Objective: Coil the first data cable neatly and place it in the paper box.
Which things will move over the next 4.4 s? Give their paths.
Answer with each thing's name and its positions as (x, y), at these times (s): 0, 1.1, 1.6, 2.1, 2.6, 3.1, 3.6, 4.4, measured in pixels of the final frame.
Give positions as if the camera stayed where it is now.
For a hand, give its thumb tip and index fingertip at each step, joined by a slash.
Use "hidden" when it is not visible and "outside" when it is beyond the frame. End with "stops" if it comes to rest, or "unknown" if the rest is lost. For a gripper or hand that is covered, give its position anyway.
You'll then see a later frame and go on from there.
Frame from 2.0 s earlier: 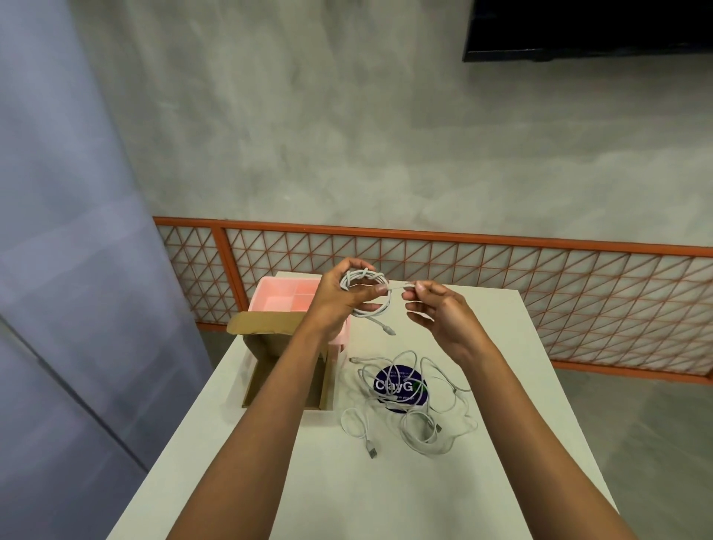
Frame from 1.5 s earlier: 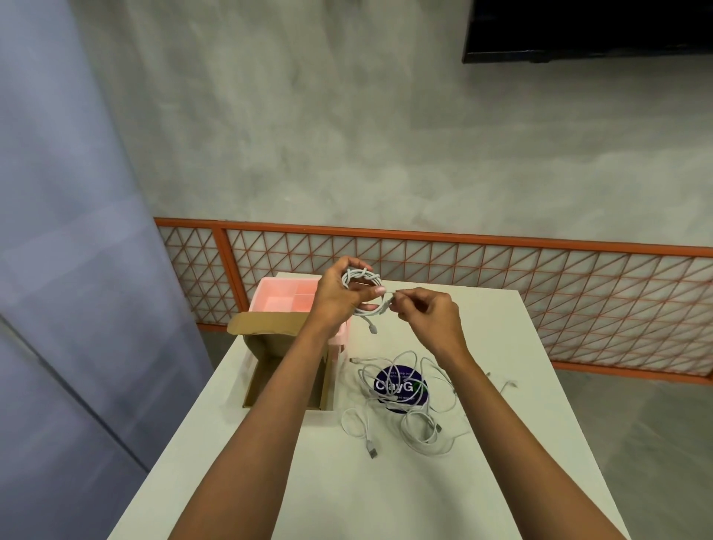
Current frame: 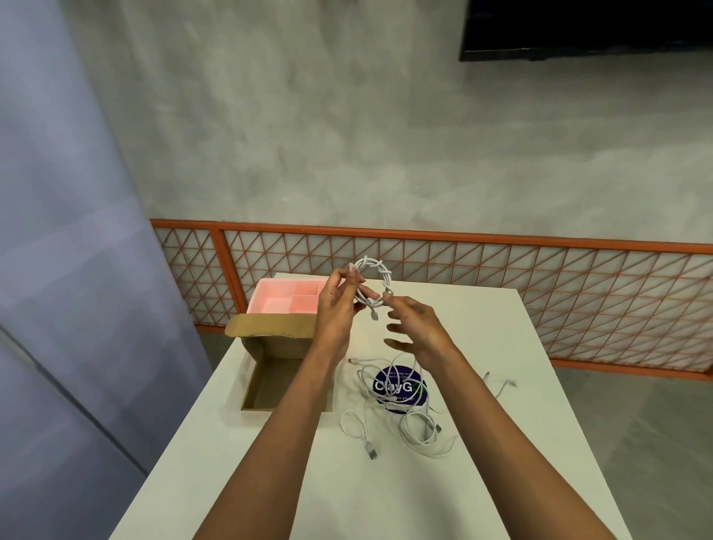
white data cable: (371, 282) (370, 297) (369, 295) (377, 301) (375, 301) (369, 300) (364, 322) (287, 383)
left hand: (353, 269)/(365, 274) (354, 276)/(364, 291) (353, 277)/(362, 292) (363, 282)/(372, 297) (364, 280)/(371, 294) (356, 278)/(366, 291) (353, 303)/(362, 314) (277, 373)/(273, 374)
right hand: (384, 294)/(381, 304) (377, 307)/(382, 294) (373, 303)/(371, 303) (371, 302)/(369, 302) (374, 300)/(368, 301) (373, 298)/(373, 312) (379, 317)/(376, 315) (307, 373)/(302, 379)

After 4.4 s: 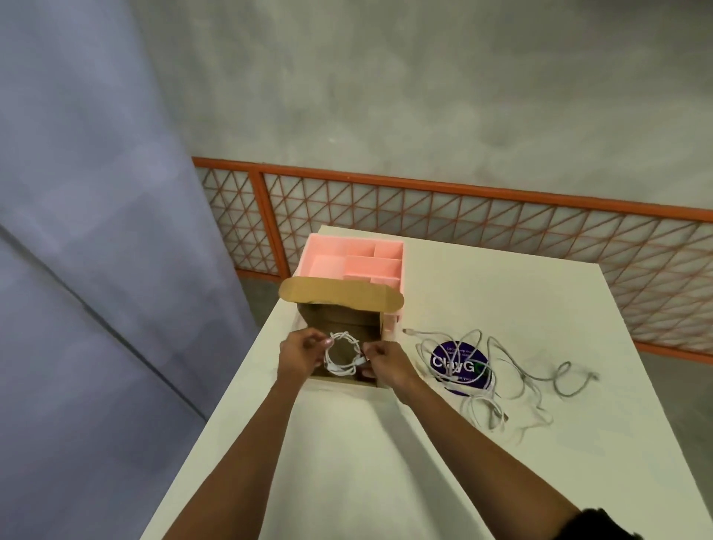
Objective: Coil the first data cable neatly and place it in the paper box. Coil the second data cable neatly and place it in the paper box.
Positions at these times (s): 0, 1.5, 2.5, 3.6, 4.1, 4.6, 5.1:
white data cable: (343, 354) (326, 364) stops
white data cable: hidden (426, 373) (454, 374) (501, 307) (475, 348) (501, 296) (509, 290)
left hand: (332, 341)/(328, 342) (411, 373)/(409, 371) (441, 363)/(454, 327) (423, 282)/(446, 298) (422, 278)/(448, 285) (467, 289)/(492, 314) (482, 296)/(499, 315)
right hand: (365, 345)/(358, 350) (450, 352)/(442, 360) (447, 390)/(443, 374) (504, 301)/(491, 291) (472, 346)/(471, 356) (482, 289)/(504, 295) (503, 257)/(500, 268)

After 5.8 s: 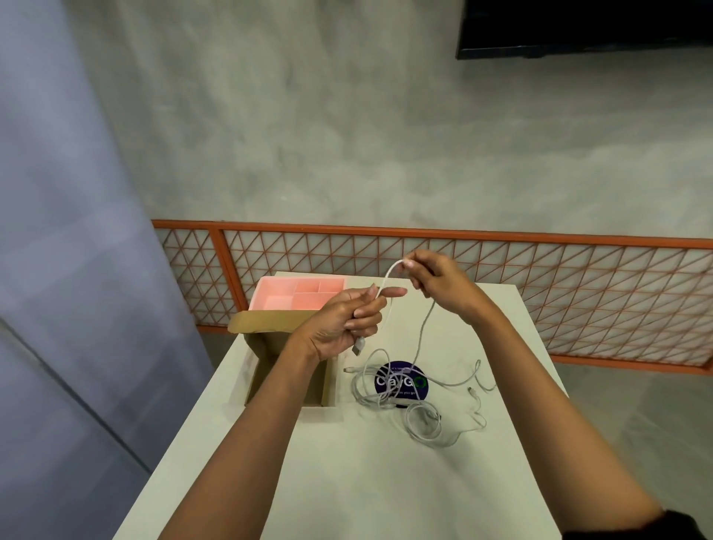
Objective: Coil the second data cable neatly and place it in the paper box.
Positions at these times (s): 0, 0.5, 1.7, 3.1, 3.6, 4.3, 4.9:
white data cable: (396, 271) (387, 282) (386, 289) (368, 297) (378, 315) (388, 303) (383, 307)
left hand: (379, 285)/(405, 292) (368, 271)/(389, 270) (376, 284)/(401, 288) (372, 268)/(386, 267) (378, 298)/(390, 301) (384, 288)/(383, 300) (378, 283)/(382, 300)
right hand: (405, 260)/(397, 273) (412, 279)/(408, 302) (396, 255)/(397, 267) (379, 319)/(378, 339) (388, 270)/(393, 280) (389, 268)/(413, 297) (383, 278)/(392, 304)

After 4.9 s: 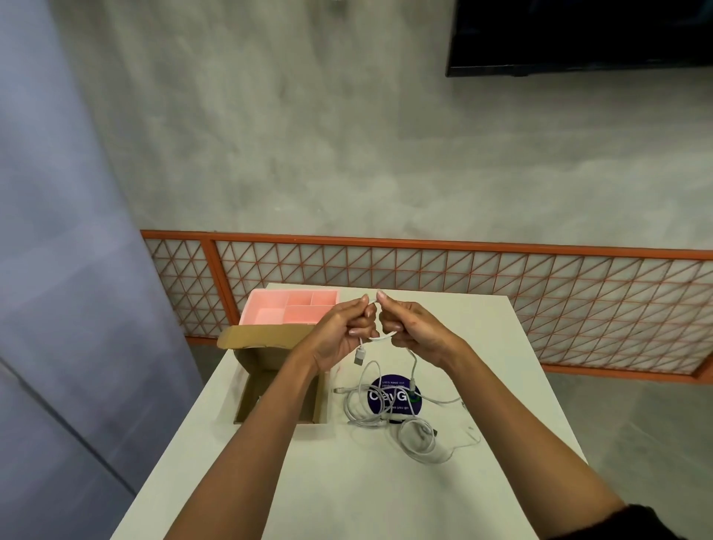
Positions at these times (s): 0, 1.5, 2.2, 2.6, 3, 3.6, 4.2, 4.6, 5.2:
left hand: (370, 298)/(374, 315) (377, 304)/(377, 325) (371, 296)/(375, 317) (364, 306)/(367, 321) (372, 308)/(375, 325) (385, 306)/(383, 312) (371, 300)/(372, 316) (374, 300)/(375, 318) (366, 297)/(370, 311)
right hand: (375, 293)/(384, 320) (398, 289)/(393, 291) (376, 325)/(377, 326) (372, 297)/(374, 301) (392, 272)/(396, 276) (420, 286)/(408, 287) (406, 296)/(406, 295) (398, 292)/(399, 292) (368, 319)/(363, 319)

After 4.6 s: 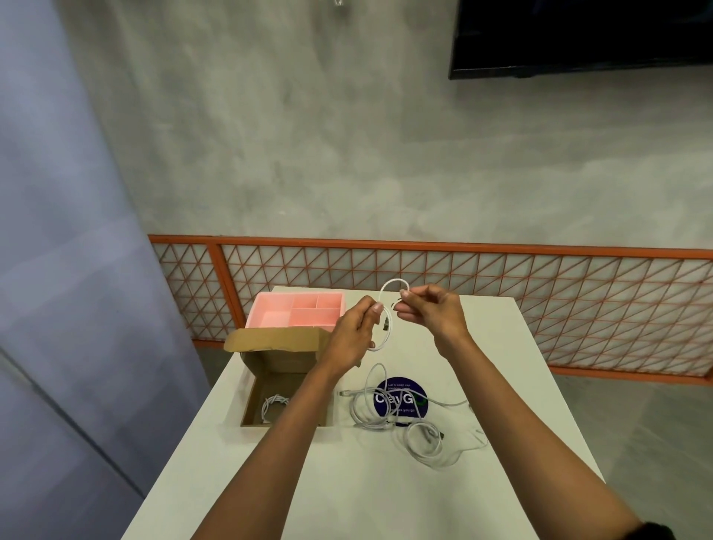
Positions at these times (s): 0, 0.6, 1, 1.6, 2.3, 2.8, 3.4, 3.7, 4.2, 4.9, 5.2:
white data cable: (382, 317) (374, 319) (366, 318) (374, 321) (374, 322) (376, 321) (360, 320) (360, 327) (369, 330) stops
left hand: (379, 303)/(380, 320) (371, 299)/(375, 314) (362, 300)/(362, 311) (379, 307)/(384, 314) (385, 300)/(387, 300) (386, 302)/(388, 302) (365, 299)/(365, 302) (366, 311)/(366, 312) (383, 315)/(373, 317) (377, 304)/(378, 307) (379, 305)/(380, 307)
right hand: (403, 295)/(404, 294) (373, 322)/(368, 321) (378, 287)/(382, 296) (414, 265)/(410, 273) (409, 333)/(408, 331) (390, 311)/(393, 311) (388, 306)/(385, 309) (395, 285)/(389, 290) (414, 280)/(407, 283) (407, 310)/(407, 314) (398, 304)/(396, 306)

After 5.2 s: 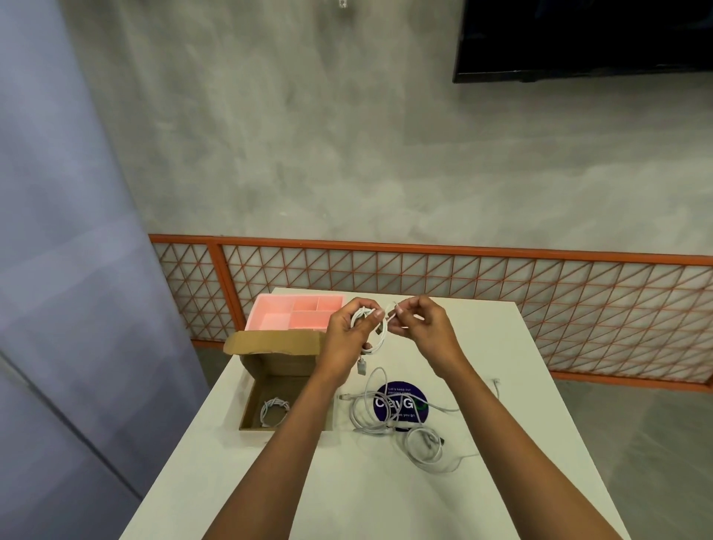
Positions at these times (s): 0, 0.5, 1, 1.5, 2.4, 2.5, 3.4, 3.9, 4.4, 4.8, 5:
left hand: (380, 309)/(382, 312) (374, 309)/(373, 311) (370, 307)/(367, 309) (371, 305)/(367, 307) (387, 323)/(387, 317) (389, 325)/(387, 318) (387, 303)/(384, 303) (379, 300)/(372, 297) (373, 303)/(367, 300) (378, 305)/(371, 301) (380, 308)/(374, 303)
right hand: (400, 309)/(398, 310) (387, 314)/(376, 320) (386, 322)/(382, 323) (403, 300)/(397, 301) (406, 309)/(402, 314) (407, 306)/(403, 311) (388, 321)/(383, 318) (372, 326)/(371, 328) (396, 323)/(394, 316) (389, 330)/(386, 326) (377, 324)/(393, 319)

